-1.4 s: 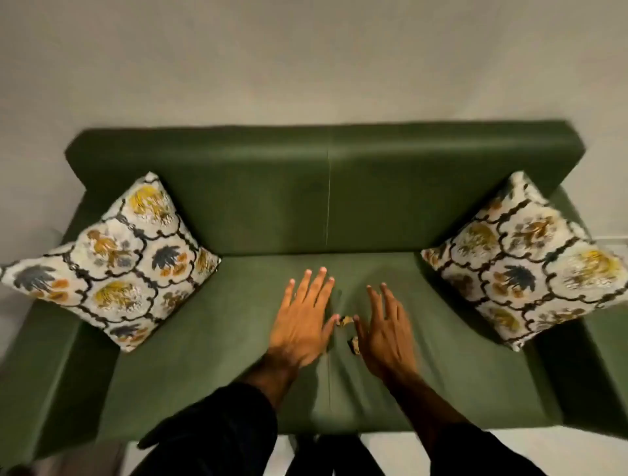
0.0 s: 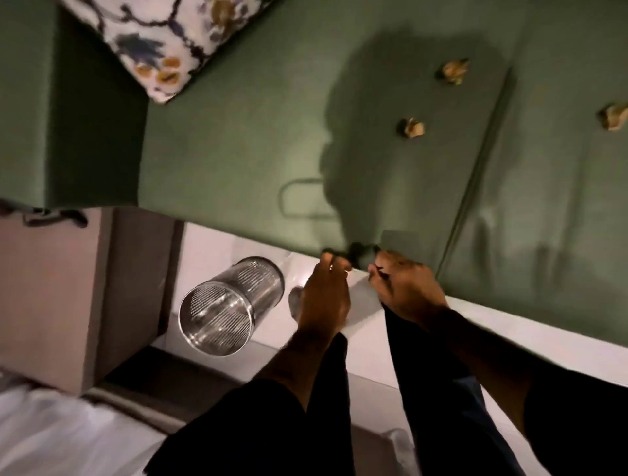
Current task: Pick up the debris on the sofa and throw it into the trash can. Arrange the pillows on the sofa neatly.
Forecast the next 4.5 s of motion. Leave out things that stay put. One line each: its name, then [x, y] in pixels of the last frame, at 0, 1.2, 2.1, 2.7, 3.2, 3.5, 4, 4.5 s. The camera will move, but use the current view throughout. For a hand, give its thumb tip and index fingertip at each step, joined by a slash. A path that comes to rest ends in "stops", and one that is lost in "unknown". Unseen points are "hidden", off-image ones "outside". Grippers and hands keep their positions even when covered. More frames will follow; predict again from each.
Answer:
crumpled brown scrap: [454, 71] hidden [447, 82] hidden hidden hidden hidden hidden
crumpled brown scrap: [614, 116] hidden outside hidden hidden hidden hidden hidden
white floral pillow: [162, 20] [162, 20] [162, 20] [162, 20] [162, 20] [162, 20] [162, 20] outside
left hand: [341, 280]/[347, 273] [242, 301]/[247, 281] [446, 116]/[444, 95] [378, 175]/[363, 189] [192, 312]/[200, 315] [184, 315]/[195, 318] [169, 286]/[164, 276] outside
right hand: [373, 267]/[381, 272] [254, 318]/[255, 296] [573, 134]/[589, 106] [430, 217]/[421, 212] [246, 307]/[238, 297] [217, 330]/[216, 310] [241, 248]/[229, 228] outside

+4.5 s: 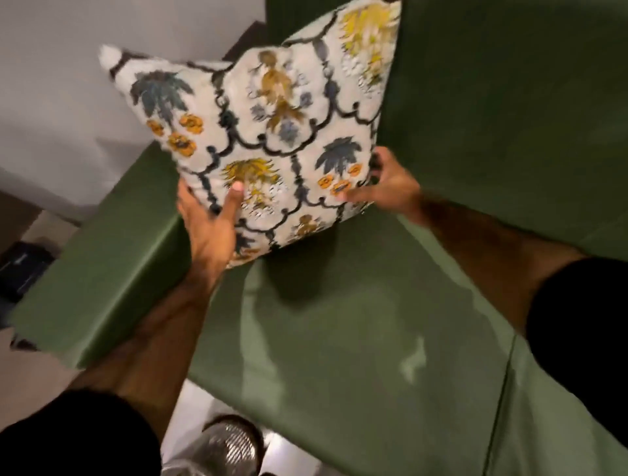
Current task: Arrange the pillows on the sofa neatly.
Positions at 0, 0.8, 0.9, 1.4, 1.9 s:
white floral pillow: [275, 142] [461, 191] [471, 192] [556, 211] [556, 211]
left hand: [242, 183]/[190, 171] [414, 195]/[367, 169] [421, 198]/[381, 169] [610, 374]/[612, 363] outside
right hand: [339, 199]/[361, 158] [495, 269]/[551, 248] [499, 274]/[552, 252] outside outside

